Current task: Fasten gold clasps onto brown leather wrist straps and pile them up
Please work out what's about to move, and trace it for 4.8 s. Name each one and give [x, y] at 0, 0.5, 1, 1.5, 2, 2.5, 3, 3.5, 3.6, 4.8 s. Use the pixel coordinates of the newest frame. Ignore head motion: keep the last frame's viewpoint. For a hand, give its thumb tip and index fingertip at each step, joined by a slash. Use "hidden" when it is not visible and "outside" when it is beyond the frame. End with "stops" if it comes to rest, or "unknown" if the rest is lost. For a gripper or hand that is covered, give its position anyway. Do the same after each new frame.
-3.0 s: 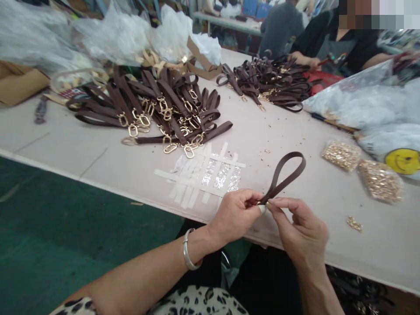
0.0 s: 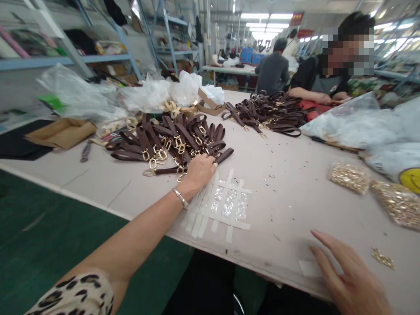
brown leather wrist strap with gold clasp: [196, 149] [209, 160] [222, 180] [226, 179] [229, 179] [237, 187] [254, 202] [268, 217] [266, 218] [270, 213]
left hand: [213, 164]/[216, 165] [215, 182]/[216, 175] [224, 204]/[223, 193] [226, 204]/[227, 192] [229, 202]/[228, 191] [234, 215]/[239, 202] [240, 234]/[245, 218] [249, 244]/[259, 244] [249, 245]/[260, 244] [267, 237]/[257, 230]
right hand: [316, 252]/[315, 235] [264, 194]/[264, 184] [292, 205]/[287, 197] [280, 198]/[272, 191] [264, 185]/[263, 179] [240, 211]/[241, 208] [252, 238]/[252, 233] [258, 248]/[258, 243] [256, 248]/[256, 246] [392, 257]/[380, 244]

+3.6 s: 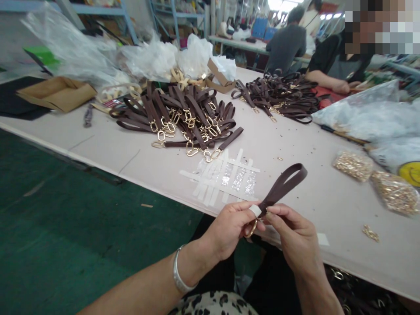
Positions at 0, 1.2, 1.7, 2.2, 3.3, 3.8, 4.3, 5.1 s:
brown leather wrist strap with gold clasp: [280, 190] [281, 188] [278, 180] [283, 185] [290, 191] [287, 193] [308, 205] [315, 214]
left hand: [263, 210]/[271, 212] [279, 206]/[267, 201] [275, 202]/[261, 196] [276, 205]/[271, 201] [268, 214]/[276, 211] [274, 219]/[275, 216] [278, 226]/[280, 223] [286, 241]/[298, 236]
right hand: [268, 215]/[267, 213] [379, 232]/[369, 222] [364, 228]/[358, 219] [357, 221]/[349, 216] [281, 213]/[276, 212] [277, 215]/[287, 206] [276, 227]/[278, 210] [300, 240]/[294, 228]

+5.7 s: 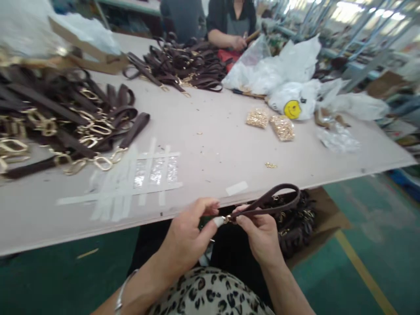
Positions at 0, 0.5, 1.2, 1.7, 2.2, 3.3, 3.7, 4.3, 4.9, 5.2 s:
brown leather wrist strap with gold clasp: [133, 132] [133, 132] [138, 130] [137, 124] [133, 147] [154, 172] [164, 175] [178, 176] [181, 175] [187, 175]
left hand: [213, 218]/[217, 203] [96, 178]/[104, 168] [124, 148]/[129, 149] [126, 150]/[134, 147] [132, 167]/[144, 169] [159, 199]/[167, 191] [167, 203]/[174, 196] [180, 200]/[185, 193] [184, 204]/[191, 192] [186, 205]/[195, 192]

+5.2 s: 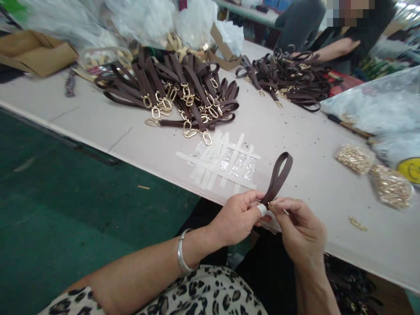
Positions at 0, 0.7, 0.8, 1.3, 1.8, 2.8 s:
brown leather wrist strap with gold clasp: [276, 181] [295, 193] [301, 192] [276, 169] [271, 165] [281, 168]
left hand: [270, 209]/[278, 201] [274, 222]/[283, 210] [283, 221]/[288, 210] [266, 187]/[264, 184] [269, 190]/[259, 183] [269, 192]/[268, 187]
right hand: [276, 208]/[277, 208] [281, 214]/[285, 215] [286, 213]/[288, 213] [351, 227]/[342, 212] [349, 214]/[342, 205] [272, 190]/[272, 187]

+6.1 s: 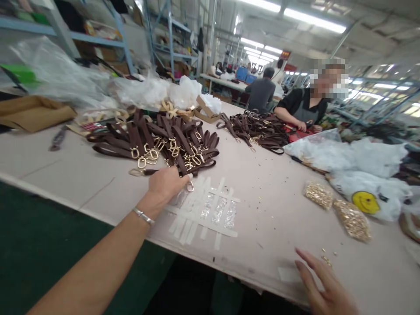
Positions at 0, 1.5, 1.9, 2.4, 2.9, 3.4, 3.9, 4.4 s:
brown leather wrist strap with gold clasp: [180, 164] [229, 206] [269, 226] [281, 237] [272, 225] [266, 216] [266, 214] [265, 218]
left hand: [189, 175]/[179, 178] [224, 238]/[236, 225] [235, 262]/[250, 247] [265, 272]/[262, 252] [260, 248]/[256, 236] [254, 241]/[254, 232] [249, 242]/[253, 237] [247, 244]/[255, 241]
right hand: [305, 269]/[301, 253] [231, 236]/[229, 233] [249, 255]/[257, 253] [311, 256]/[310, 247] [340, 251]/[332, 246] [284, 243]/[288, 239] [256, 240]/[257, 237] [255, 238]/[263, 235]

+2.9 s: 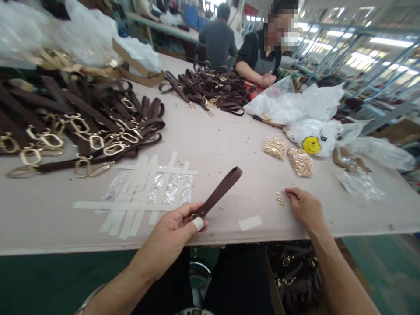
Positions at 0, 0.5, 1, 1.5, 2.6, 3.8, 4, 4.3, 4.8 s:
brown leather wrist strap with gold clasp: [217, 194] [218, 185] [220, 183] [219, 187] [294, 261] hidden hidden hidden hidden
left hand: [211, 219]/[211, 207] [207, 213]/[208, 204] [203, 215]/[208, 209] [201, 218]/[209, 212] [267, 276]/[274, 277] [129, 208]/[137, 195] [106, 209]/[116, 192] [106, 205]/[109, 185] [108, 206]/[110, 185]
right hand: [290, 193]/[286, 191] [239, 205]/[243, 200] [210, 211]/[210, 208] [208, 210]/[217, 204] [275, 275]/[265, 258] [248, 215]/[258, 189] [231, 187]/[239, 169] [248, 186]/[250, 172] [228, 174]/[239, 162]

